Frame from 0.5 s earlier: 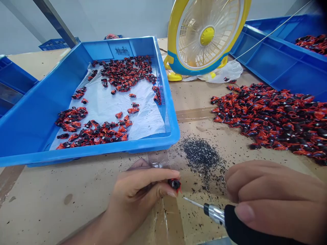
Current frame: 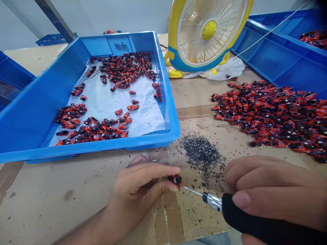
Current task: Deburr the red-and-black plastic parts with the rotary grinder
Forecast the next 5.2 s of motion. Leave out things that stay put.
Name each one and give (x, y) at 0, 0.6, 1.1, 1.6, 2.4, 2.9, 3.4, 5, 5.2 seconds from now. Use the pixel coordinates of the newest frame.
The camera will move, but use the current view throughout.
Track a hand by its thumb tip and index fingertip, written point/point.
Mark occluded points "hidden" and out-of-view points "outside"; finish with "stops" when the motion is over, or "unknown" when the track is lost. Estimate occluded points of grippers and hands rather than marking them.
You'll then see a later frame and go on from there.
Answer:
black rotary grinder: hidden (265, 221) (264, 219) (262, 214) (253, 209) (277, 224) (279, 232) (276, 228) (276, 224)
left hand: (179, 182)/(182, 172) (180, 185)/(182, 175) (181, 185)/(183, 176) (182, 185)/(188, 180) (184, 186)/(185, 179) (180, 184)/(179, 174) (171, 181)/(175, 175) (178, 184)/(178, 177) (179, 186)/(178, 180)

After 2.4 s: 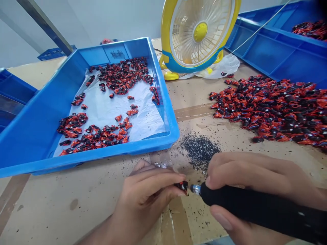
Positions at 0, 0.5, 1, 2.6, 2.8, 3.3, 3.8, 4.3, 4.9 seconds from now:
black rotary grinder: (258, 209) (281, 223) (285, 231) (280, 227) (279, 223) (270, 214) (262, 213) (259, 211) (256, 204)
left hand: (188, 189)/(188, 182) (183, 187)/(181, 176) (175, 184)/(178, 178) (182, 187)/(181, 179) (183, 189)/(182, 183) (183, 187)/(184, 183) (183, 190)/(188, 183) (184, 190)/(186, 182) (181, 187)/(183, 181)

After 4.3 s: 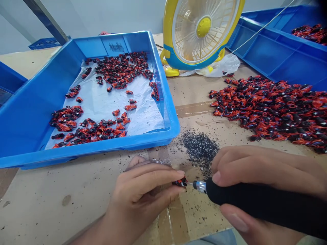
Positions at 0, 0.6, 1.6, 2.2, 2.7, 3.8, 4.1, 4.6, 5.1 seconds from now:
black rotary grinder: (261, 203) (258, 197) (291, 200) (296, 210) (279, 209) (281, 208) (281, 209) (279, 202) (292, 183)
red-and-black plastic part: (180, 182) (179, 179) (177, 176) (177, 179) (178, 179) (182, 184) (182, 184) (182, 183) (180, 181)
left hand: (182, 185)/(185, 176) (179, 182)/(182, 175) (176, 175)/(181, 170) (173, 180)/(178, 174) (177, 180)/(181, 172) (178, 183)/(184, 179) (178, 185)/(183, 178) (180, 183)/(182, 178) (182, 179)/(181, 177)
right hand: (214, 196)/(218, 187) (212, 199)/(216, 183) (213, 226)/(231, 191) (216, 196)/(223, 187) (212, 204)/(227, 188) (206, 201)/(220, 183) (209, 198)/(228, 193) (204, 214)/(221, 183) (248, 189)/(241, 169)

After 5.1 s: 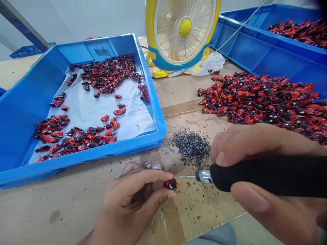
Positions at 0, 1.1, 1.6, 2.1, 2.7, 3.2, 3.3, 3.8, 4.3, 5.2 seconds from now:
black rotary grinder: (263, 177) (254, 206) (251, 210) (247, 210) (250, 209) (251, 208) (251, 207) (248, 206) (248, 204) (266, 195)
red-and-black plastic part: (171, 184) (172, 190) (173, 190) (173, 189) (172, 187) (170, 188) (172, 189) (172, 188) (172, 187) (173, 191)
left hand: (172, 181)/(171, 179) (177, 194)/(172, 186) (174, 191)/(173, 184) (176, 191)/(174, 185) (174, 192)/(172, 185) (173, 190)/(172, 184) (174, 192)/(174, 186) (174, 190)/(174, 183) (177, 187)/(174, 182) (178, 195)/(174, 188)
right hand: (223, 188)/(222, 167) (195, 231)/(211, 197) (211, 211)/(211, 200) (209, 208)/(214, 202) (198, 206)/(212, 201) (199, 199)/(215, 202) (197, 206)/(210, 201) (197, 205)/(212, 198) (198, 206)/(209, 196) unknown

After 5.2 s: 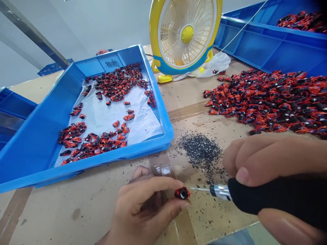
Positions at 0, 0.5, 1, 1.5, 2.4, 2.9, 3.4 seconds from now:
black rotary grinder: (271, 197) (277, 204) (272, 210) (268, 210) (260, 208) (260, 207) (285, 208)
left hand: (187, 197)/(183, 190) (181, 193)/(183, 189) (180, 193)/(182, 188) (180, 193)/(182, 188) stops
right hand: (264, 210)/(246, 186) outside/(228, 191) (209, 244)/(223, 197) (212, 207)/(225, 197) (211, 213)/(224, 205) outside/(230, 210) unknown

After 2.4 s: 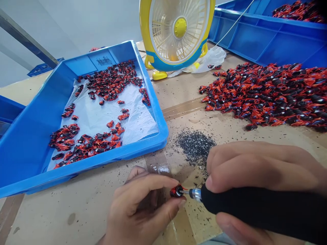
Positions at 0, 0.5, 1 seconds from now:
right hand: (207, 215)/(220, 206) outside/(227, 210) unknown

